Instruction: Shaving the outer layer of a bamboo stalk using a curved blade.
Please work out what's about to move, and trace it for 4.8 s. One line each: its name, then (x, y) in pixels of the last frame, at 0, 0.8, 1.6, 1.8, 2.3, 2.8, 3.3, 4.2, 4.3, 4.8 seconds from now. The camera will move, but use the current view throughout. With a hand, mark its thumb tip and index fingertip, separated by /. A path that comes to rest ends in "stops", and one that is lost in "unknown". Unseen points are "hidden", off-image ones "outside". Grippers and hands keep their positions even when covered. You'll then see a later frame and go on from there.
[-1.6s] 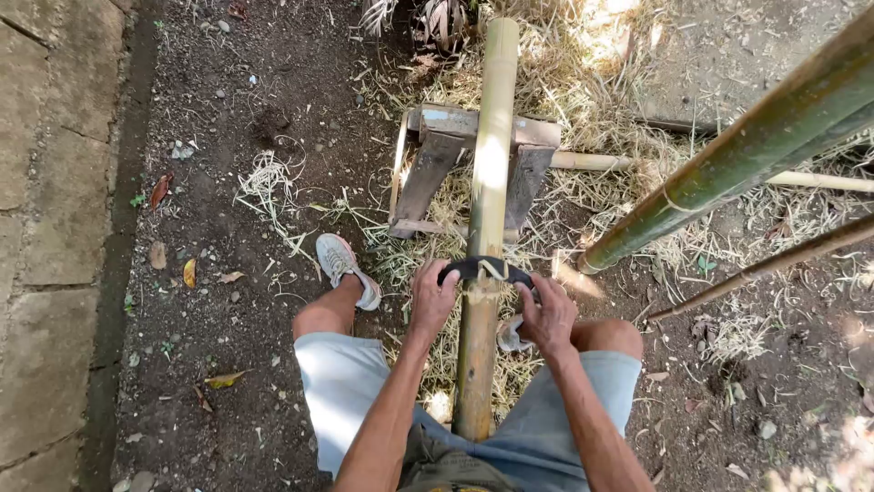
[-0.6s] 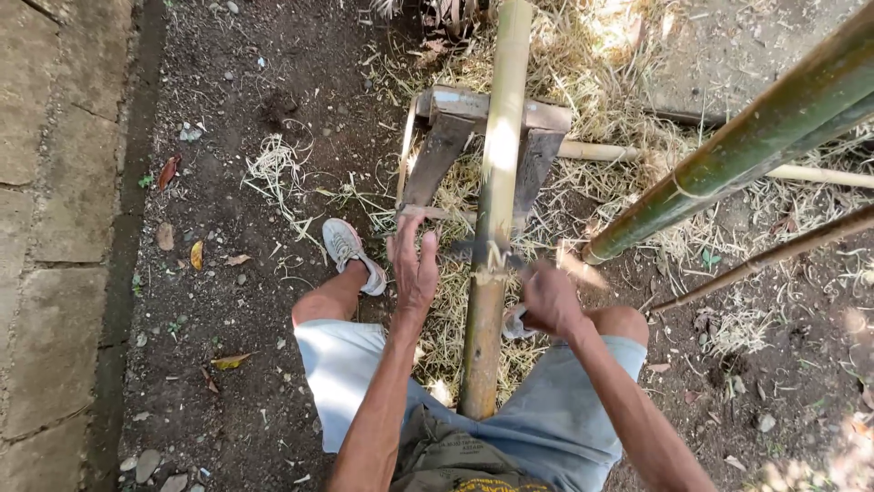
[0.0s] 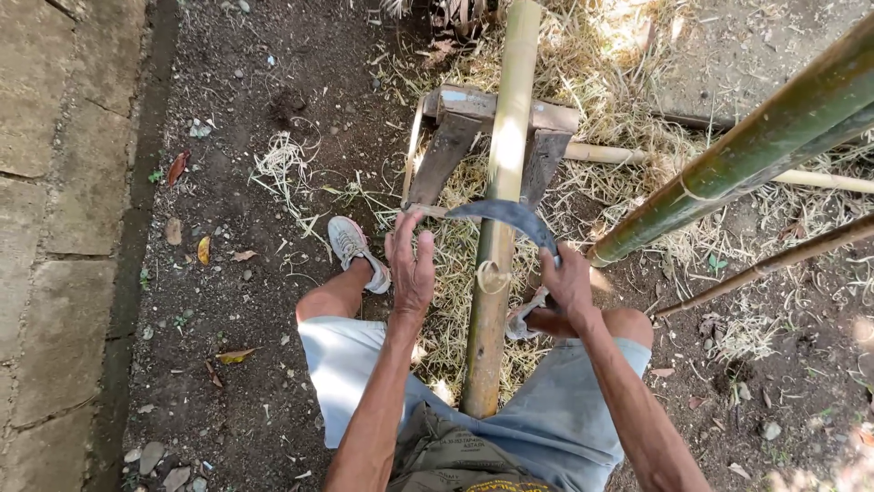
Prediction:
curved metal blade with dark handle: (523, 219) (505, 259) (535, 219) (506, 253) (531, 223) (515, 248) (503, 251) (532, 214) (505, 255) (530, 224)
left hand: (425, 234)/(423, 212) (419, 234)/(417, 212) (415, 238)/(411, 215) (413, 242)/(410, 219) (415, 244)/(412, 222) (407, 249)/(403, 228) (431, 301)/(430, 319) (450, 419)/(441, 425) stops
right hand: (545, 250)/(549, 261) (525, 287)/(532, 296) (547, 255)/(550, 267) (530, 281)/(538, 286) (541, 253)/(541, 266) (531, 266)/(535, 275) (530, 259)/(534, 263) (541, 239)/(542, 252) (516, 273)/(524, 282) (542, 251)/(542, 266)

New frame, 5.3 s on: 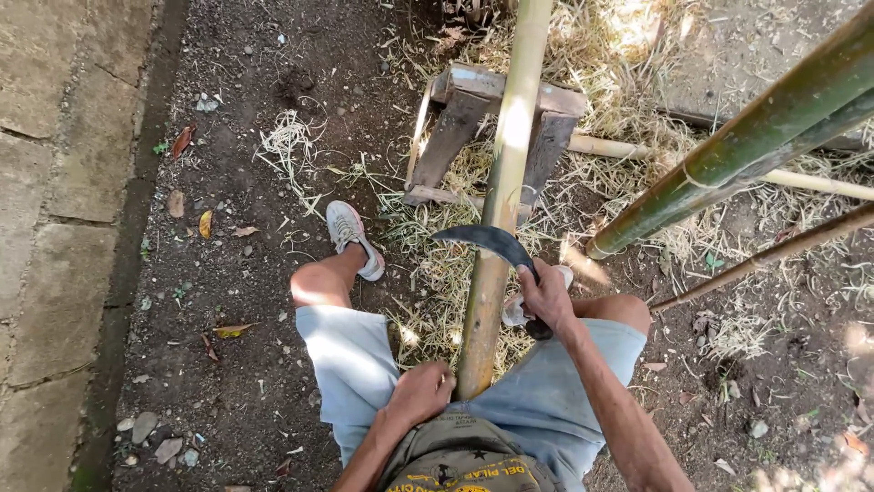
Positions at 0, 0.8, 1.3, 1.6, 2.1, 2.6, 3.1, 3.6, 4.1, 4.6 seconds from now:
curved metal blade with dark handle: (508, 246) (505, 286) (508, 261) (499, 278) (497, 278) (503, 258) (499, 281) (503, 263) (501, 272) (491, 292)
left hand: (451, 379)/(445, 379) (442, 241)/(454, 252) (443, 216)/(451, 224) (435, 238)/(448, 247) (433, 240)/(442, 244) (449, 225)/(451, 223) (442, 246)/(447, 251) (442, 228)/(449, 235) (437, 237)/(447, 243) (426, 261)/(435, 268)
right hand: (520, 268)/(526, 280) (570, 276)/(565, 285) (563, 228)/(564, 223) (555, 238)/(552, 242) (554, 239)/(549, 239) (559, 224)/(551, 229) (552, 239)/(544, 241) (555, 223)/(552, 223) (555, 231)/(550, 232) (546, 244)/(542, 246)

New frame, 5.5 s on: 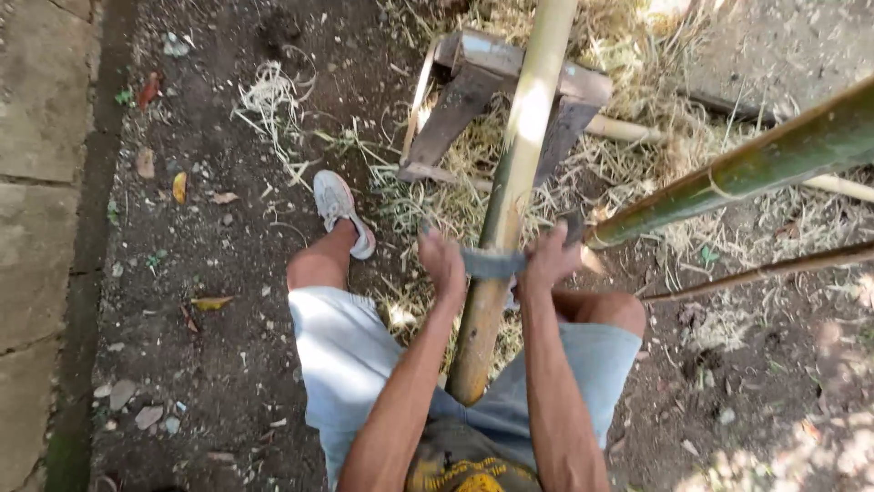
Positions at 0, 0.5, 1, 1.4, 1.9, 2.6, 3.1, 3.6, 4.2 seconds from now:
curved metal blade with dark handle: (497, 265) (505, 256) (510, 236) (507, 275) (506, 279) (508, 264) (510, 252) (511, 236) (493, 315)
left hand: (435, 231)/(445, 239) (446, 215)/(448, 213) (451, 193)/(454, 202) (445, 233)/(449, 227) (444, 236)/(445, 228) (450, 222)/(450, 222) (456, 205)/(459, 208) (450, 196)/(459, 200) (426, 277)/(436, 283)
right hand: (561, 224)/(555, 231) (565, 219)/(560, 221) (572, 204)/(563, 214) (568, 239)/(563, 238) (565, 244)/(560, 245) (569, 224)/(558, 232) (574, 209)/(565, 214) (571, 201)/(569, 202) (554, 273)/(547, 280)

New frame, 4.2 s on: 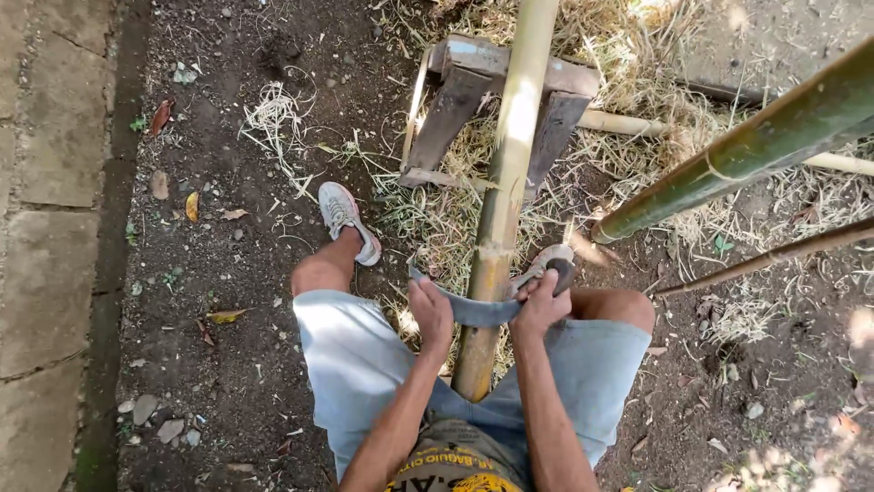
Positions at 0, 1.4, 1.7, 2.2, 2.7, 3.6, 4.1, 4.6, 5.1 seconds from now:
curved metal blade with dark handle: (492, 314) (493, 295) (497, 268) (501, 266) (509, 254) (505, 287) (511, 287) stops
left hand: (424, 278)/(434, 284) (432, 264)/(445, 272) (439, 235)/(449, 243) (439, 232)/(450, 236) (456, 230)/(462, 258) (471, 293)/(472, 286) (477, 290)/(476, 282) (480, 296)/(482, 290) (476, 286)/(479, 280)
right hand: (552, 270)/(545, 277) (557, 250)/(550, 254) (560, 230)/(553, 236) (566, 227)/(560, 232) (529, 266)/(529, 263) (514, 300)/(539, 300) (518, 298)/(540, 297) (520, 305)/(536, 299) (519, 299)/(536, 285)

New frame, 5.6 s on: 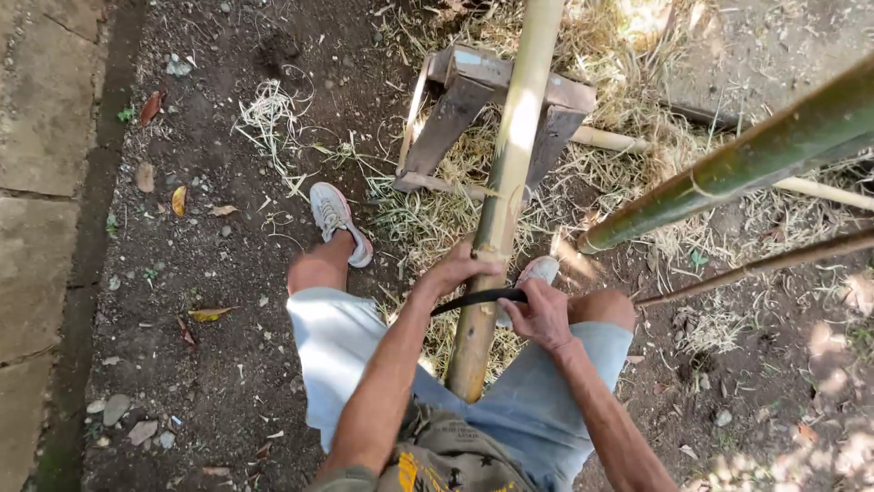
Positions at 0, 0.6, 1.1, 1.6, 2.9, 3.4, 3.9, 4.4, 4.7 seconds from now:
curved metal blade with dark handle: (492, 294) (504, 289) (512, 272) (494, 299) (497, 285) (489, 287) (485, 304) (487, 308) (492, 298)
left hand: (502, 274)/(498, 238) (513, 270)/(484, 229) (481, 271)/(480, 263) (469, 288)/(463, 271) (445, 243)/(444, 238) (423, 252)/(420, 250) (424, 253)/(437, 260) (426, 265)/(435, 281) (434, 261)/(448, 267)
right hand: (503, 300)/(521, 293) (510, 296)/(522, 289) (513, 284)/(530, 285) (515, 301)/(525, 292) (557, 252)/(549, 250) (554, 254)/(547, 256) (552, 271)/(548, 269) (551, 273)/(553, 266) (556, 261)/(556, 260)

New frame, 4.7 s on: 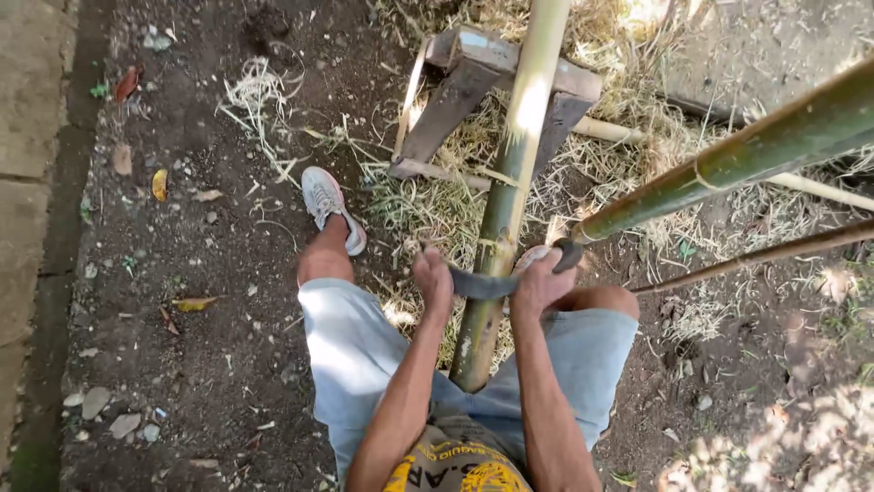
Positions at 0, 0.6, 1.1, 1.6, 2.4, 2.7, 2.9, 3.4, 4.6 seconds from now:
curved metal blade with dark handle: (489, 287) (489, 281) (488, 280) (485, 288) (488, 294) (492, 242) (486, 277) (502, 244) (516, 220)
left hand: (430, 248)/(444, 256) (430, 241)/(440, 245) (425, 247)/(439, 254) (421, 250)/(432, 255) (426, 244)/(437, 252) (428, 208)/(437, 215) (425, 239)/(435, 248) (427, 205)/(439, 211) (485, 214)/(478, 209)
right hand: (556, 250)/(555, 249) (556, 241)/(558, 238) (551, 237)/(552, 232) (550, 249)/(546, 252) (552, 253)/(552, 249) (553, 203)/(553, 200) (549, 231)/(557, 227) (570, 217)/(594, 205) (538, 239)/(550, 244)

